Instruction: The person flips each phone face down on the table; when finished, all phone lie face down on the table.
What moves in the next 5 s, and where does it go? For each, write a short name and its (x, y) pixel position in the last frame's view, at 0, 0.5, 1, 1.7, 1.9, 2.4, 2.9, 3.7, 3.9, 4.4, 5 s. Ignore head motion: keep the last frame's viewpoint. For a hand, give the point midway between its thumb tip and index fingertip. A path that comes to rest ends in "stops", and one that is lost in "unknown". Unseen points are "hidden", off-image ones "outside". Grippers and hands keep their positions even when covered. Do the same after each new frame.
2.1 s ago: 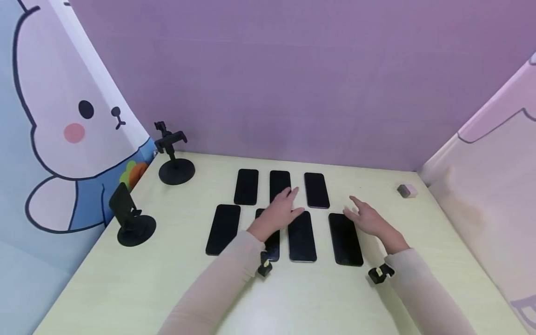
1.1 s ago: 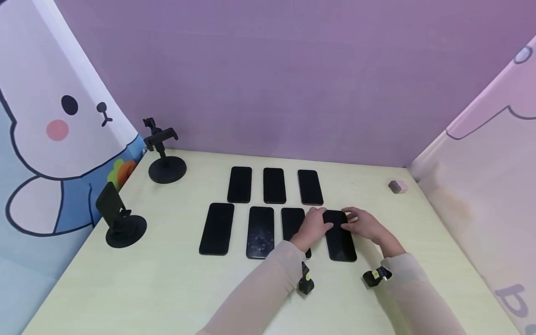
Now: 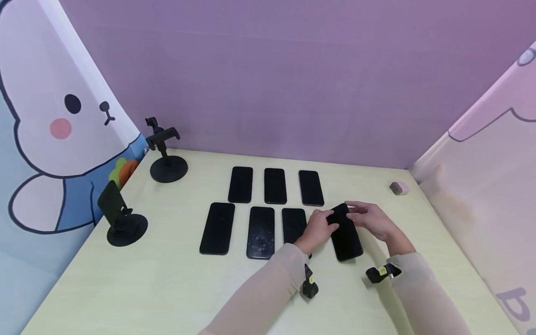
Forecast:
black smartphone: (345, 233) (343, 232) (342, 232) (339, 236) (339, 237) (338, 238) stops
left hand: (335, 218) (338, 211) (336, 207) (330, 213) (330, 216) (329, 218) (328, 220) (295, 212) (290, 214) stops
right hand: (345, 210) (343, 208) (338, 213) (336, 218) (336, 220) (337, 221) (338, 221) (313, 213) (306, 215) stops

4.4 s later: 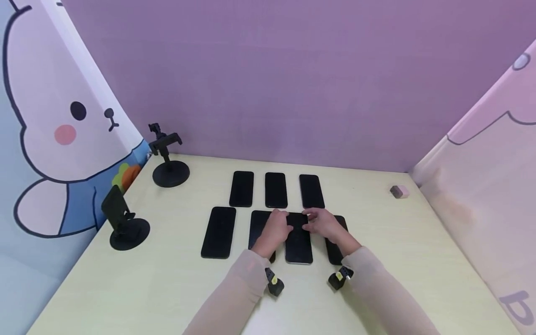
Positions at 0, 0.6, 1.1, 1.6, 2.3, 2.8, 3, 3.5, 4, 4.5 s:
left hand: (288, 221) (289, 220) (299, 214) (304, 210) (297, 209) (292, 217) (293, 218) (292, 221) (288, 218) (256, 213)
right hand: (302, 221) (303, 217) (308, 211) (306, 211) (299, 216) (303, 220) (303, 221) (303, 221) (297, 218) (274, 216)

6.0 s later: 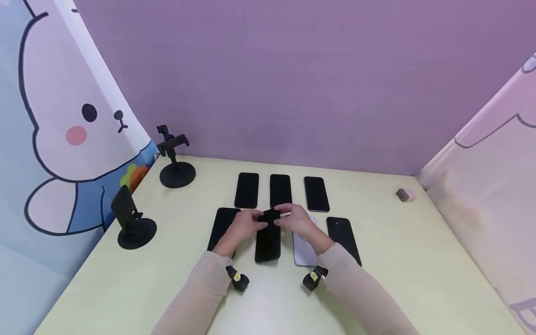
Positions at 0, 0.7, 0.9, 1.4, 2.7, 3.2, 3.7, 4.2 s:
left hand: (264, 219) (270, 211) (270, 210) (267, 209) (261, 221) (232, 210) (219, 216) (219, 219)
right hand: (273, 216) (274, 211) (274, 210) (271, 216) (269, 224) (250, 214) (230, 217) (230, 219)

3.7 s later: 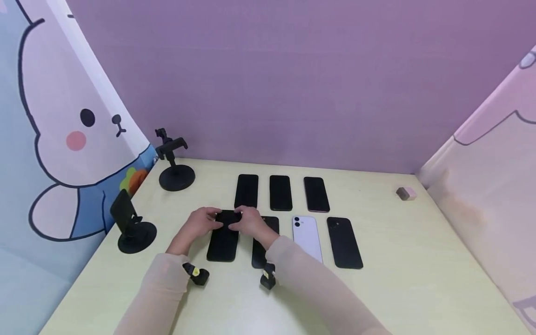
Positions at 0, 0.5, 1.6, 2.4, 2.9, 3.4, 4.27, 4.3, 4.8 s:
left hand: (219, 218) (219, 221) (226, 215) (227, 208) (224, 207) (219, 211) (218, 219) stops

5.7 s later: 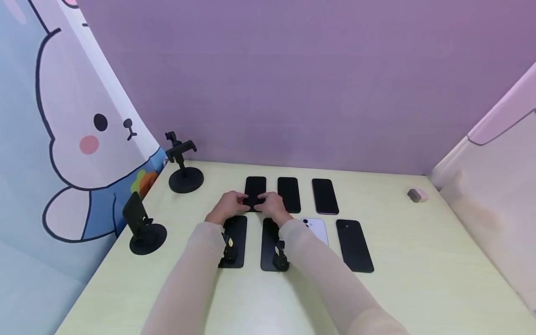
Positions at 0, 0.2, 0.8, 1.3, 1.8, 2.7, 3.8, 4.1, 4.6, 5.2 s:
left hand: (246, 202) (246, 202) (250, 200) (254, 197) (255, 192) (250, 189) (244, 200) (244, 201) (244, 202) (272, 194)
right hand: (255, 202) (254, 202) (257, 195) (258, 191) (258, 190) (253, 194) (252, 203) (252, 203) (253, 203) (286, 194)

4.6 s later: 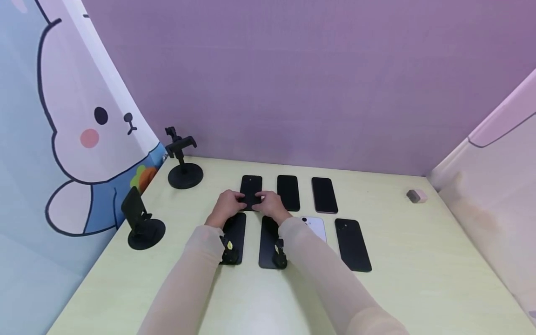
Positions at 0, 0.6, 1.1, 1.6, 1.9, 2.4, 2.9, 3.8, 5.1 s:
left hand: (243, 199) (271, 192) (282, 198) (281, 200) (281, 200) (282, 199) (288, 195) (289, 188) (281, 199)
right hand: (252, 200) (286, 193) (290, 199) (289, 199) (290, 199) (292, 195) (293, 189) (290, 191) (289, 202)

